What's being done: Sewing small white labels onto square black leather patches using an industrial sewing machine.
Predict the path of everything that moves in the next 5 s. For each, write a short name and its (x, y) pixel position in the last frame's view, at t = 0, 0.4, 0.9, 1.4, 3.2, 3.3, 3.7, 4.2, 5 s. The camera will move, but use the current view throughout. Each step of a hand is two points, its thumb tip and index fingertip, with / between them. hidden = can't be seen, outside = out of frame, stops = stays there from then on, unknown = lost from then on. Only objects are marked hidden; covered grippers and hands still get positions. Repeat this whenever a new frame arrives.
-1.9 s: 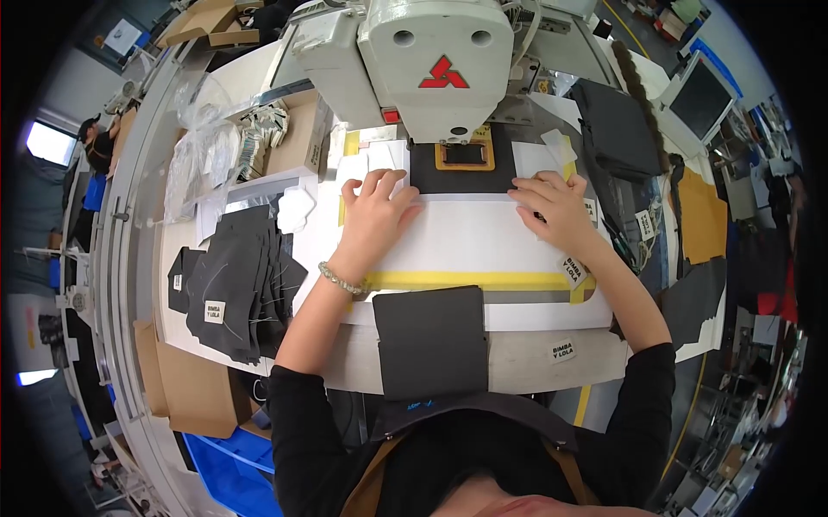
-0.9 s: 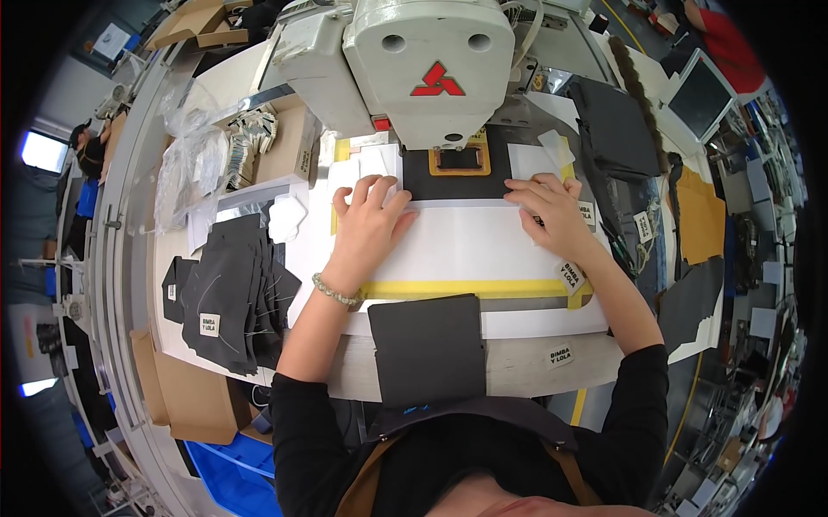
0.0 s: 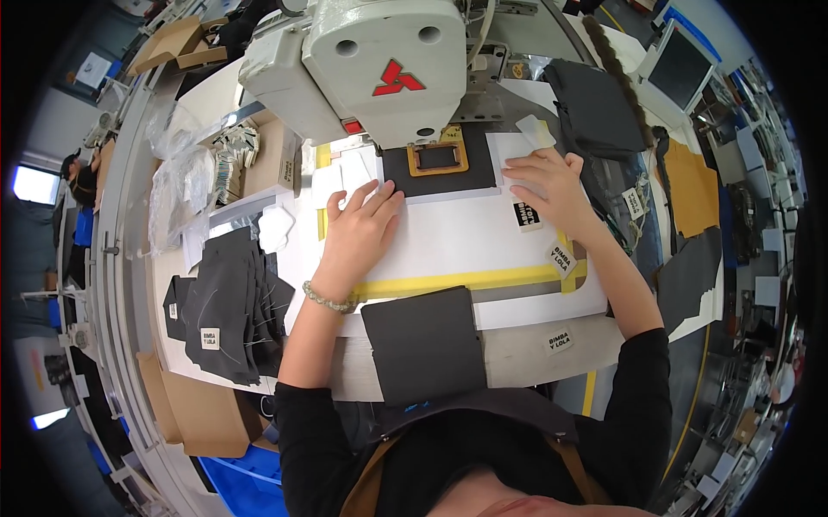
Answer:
small white printed label: hidden (566, 196) (575, 202) (475, 223) (438, 157) stops
left hand: (392, 217)/(399, 197) (392, 216)/(397, 196) (393, 219)/(396, 201) (468, 230)/(481, 210) (450, 211)/(437, 168) (452, 210)/(438, 167) (448, 210)/(432, 163) (437, 205)/(402, 148) (436, 206)/(402, 151)
right hand: (516, 191)/(511, 174) (569, 196)/(568, 176) (573, 203)/(577, 197) (475, 228)/(477, 222) (465, 178)/(452, 165) (469, 180)/(455, 166) (468, 184)/(456, 166) (456, 189)/(435, 168) (465, 184)/(436, 165)

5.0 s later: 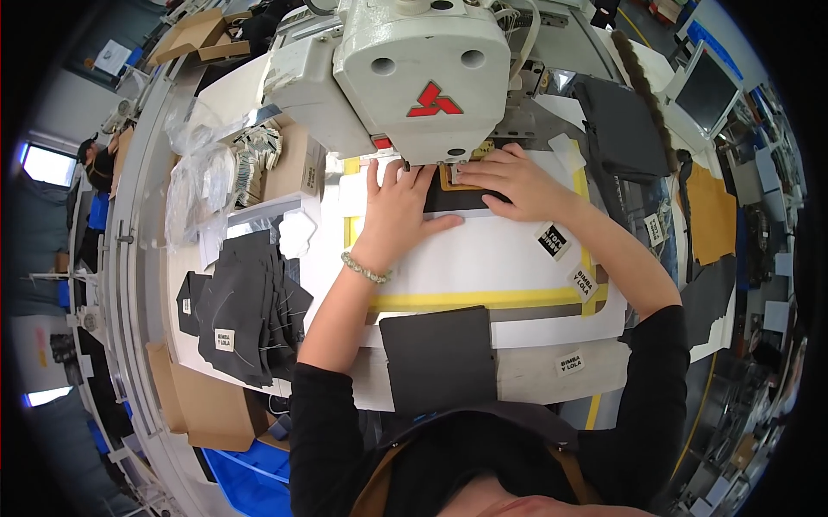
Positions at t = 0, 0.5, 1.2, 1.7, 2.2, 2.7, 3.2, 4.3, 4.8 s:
black leather patch: (459, 186) (465, 190) (460, 171) (461, 171) (439, 188) (445, 188) (449, 191) (453, 173) (442, 170)
small white printed label: (461, 173) (472, 176) (486, 164) (481, 163) (434, 175) (437, 173) (445, 173) (478, 167) (481, 177)
left hand: (460, 220)/(429, 162) (454, 222)/(428, 165) (442, 207)/(417, 157) (444, 206)/(418, 161) (422, 224)/(419, 185) (435, 207)/(445, 185) (428, 195)/(442, 181) (413, 179)/(435, 167) (395, 188)/(398, 168)
right hand: (490, 200)/(462, 179) (490, 200)/(461, 182) (484, 183)/(457, 166) (499, 193)/(477, 174) (479, 215)/(466, 197) (481, 211)/(471, 194) (477, 210)/(469, 193) (480, 187)/(479, 179) (480, 174)/(477, 170)

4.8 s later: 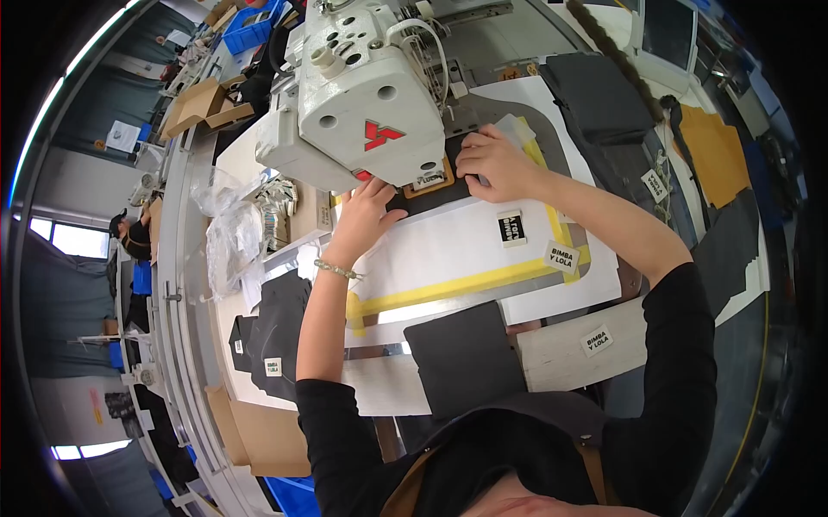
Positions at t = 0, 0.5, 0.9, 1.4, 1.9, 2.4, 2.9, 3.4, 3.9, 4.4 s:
black leather patch: (431, 185) (455, 188) (456, 181) (465, 210) (469, 311) (467, 320) (466, 331) (470, 330) (468, 334) (404, 301)
small white printed label: (428, 180) (428, 180) (437, 188) (447, 233) (485, 333) (485, 352) (454, 376) (456, 367) (451, 370) hidden
thread snips: hidden hidden hidden hidden (651, 220) (653, 219) (512, 242) (486, 249) (485, 246) (546, 199)
left hand: (401, 210)/(399, 192) (425, 219)/(425, 218) (427, 215)/(424, 214) (439, 258)/(445, 245) (497, 362)/(510, 350) (492, 362)/(507, 346) (502, 370)/(515, 353) (507, 371)/(518, 357) (501, 372)/(512, 358) (372, 304)/(365, 299)
right hand: (471, 179)/(468, 176) (501, 183)/(500, 182) (499, 195)/(494, 178) (540, 224)/(526, 215) (621, 243)/(627, 223) (655, 219)/(659, 213) (532, 238)/(510, 215) (506, 241)/(476, 241) (509, 238)/(477, 239) (558, 205)/(539, 185)

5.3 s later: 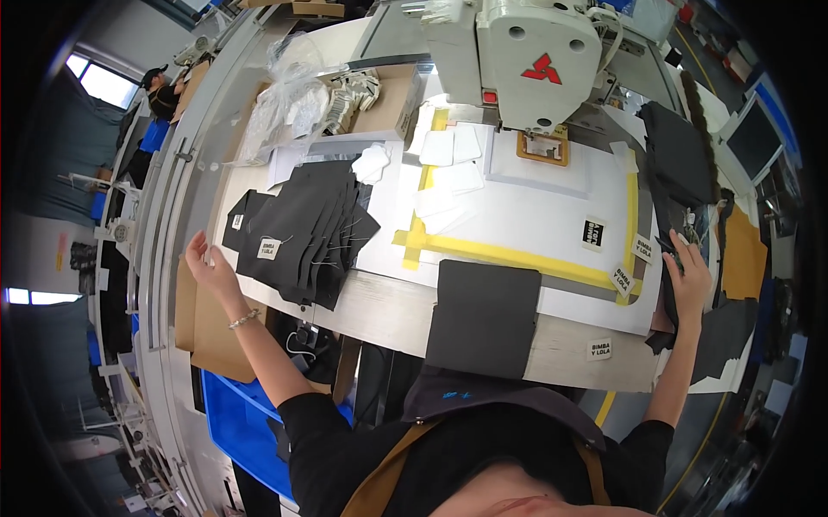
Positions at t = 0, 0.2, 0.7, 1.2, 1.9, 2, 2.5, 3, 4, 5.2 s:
thread snips: (673, 255) (666, 259) (672, 264) (678, 278) stops
white adhesive backing patch: (439, 211) (439, 211) (447, 206) (543, 285) (552, 296) (552, 296) (545, 297) (559, 284) (548, 175) (545, 153)
left hand: (222, 241)/(215, 227) (371, 208)/(372, 188) (441, 208)/(437, 192) (526, 285)/(546, 266) (531, 297)/(551, 277) (529, 296)/(551, 279) (524, 295)/(535, 291) (417, 204)/(417, 201) (536, 208)/(550, 184) (554, 206)/(550, 159)
right hand: (668, 253)/(673, 231) (662, 258)/(669, 240) (663, 257)/(668, 240) (542, 287)/(540, 288) (537, 295)/(547, 305) (536, 295)/(547, 305) (528, 300)/(541, 304) (567, 297)/(579, 290) (561, 216)/(560, 192) (558, 208)/(553, 177)

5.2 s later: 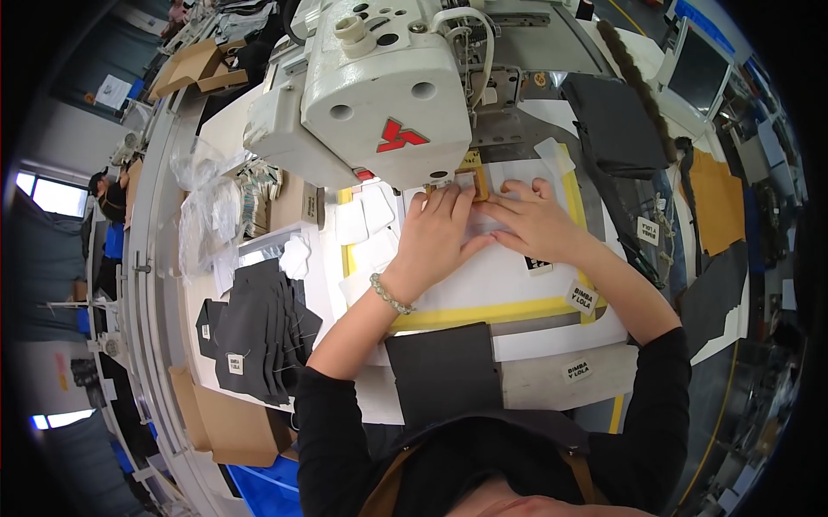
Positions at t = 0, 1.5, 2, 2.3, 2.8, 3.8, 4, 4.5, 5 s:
black leather patch: (444, 374) (444, 374) (444, 374) (444, 374) (444, 374) (452, 374) (452, 376) (453, 388) (451, 379)
left hand: (488, 240)/(469, 192) (451, 346)/(452, 319) (450, 342)/(453, 317) (449, 344)/(454, 316) (449, 344)/(453, 318) (448, 342)/(457, 327) (447, 336)/(452, 330) (443, 345)/(447, 342) (444, 319)/(446, 323)
right hand: (495, 237)/(481, 206) (511, 363)/(500, 338) (508, 357)/(494, 327) (508, 356)/(494, 325) (507, 356)/(494, 326) (506, 359)/(494, 328) (509, 359)/(496, 328) (517, 359)/(514, 354) (491, 378)/(466, 360)

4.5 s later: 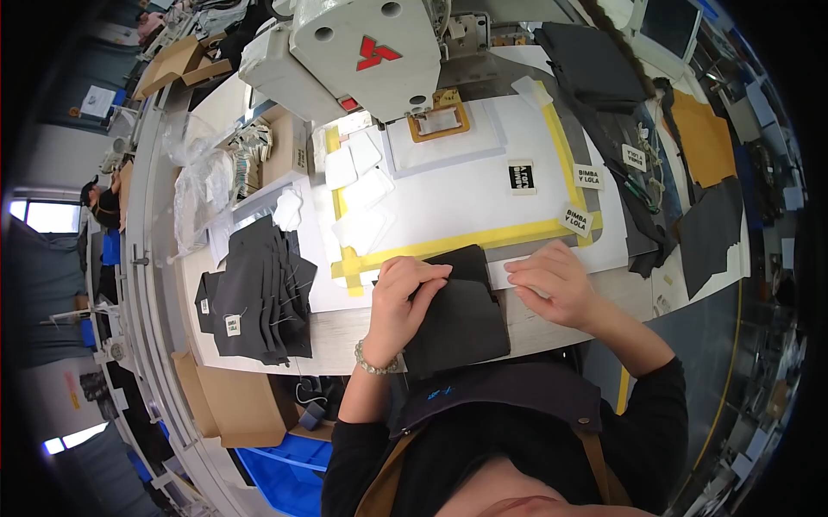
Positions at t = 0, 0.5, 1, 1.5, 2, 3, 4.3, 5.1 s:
black leather patch: (453, 322) (447, 304) (516, 200) (509, 195) (506, 149) (442, 125) (440, 142) (440, 139)
left hand: (438, 279)/(442, 274) (434, 239)/(435, 239) (505, 257)/(519, 216) (459, 232)/(469, 223) (452, 191)/(466, 176) (409, 169)/(416, 149) (407, 189)/(399, 181) (406, 188)/(397, 182)
right hand: (516, 290)/(512, 281) (491, 311)/(462, 286) (546, 231)/(541, 181) (545, 242)/(546, 171) (541, 193)/(544, 125) (506, 148)/(480, 137) (517, 157)/(493, 153) (515, 159)/(507, 157)

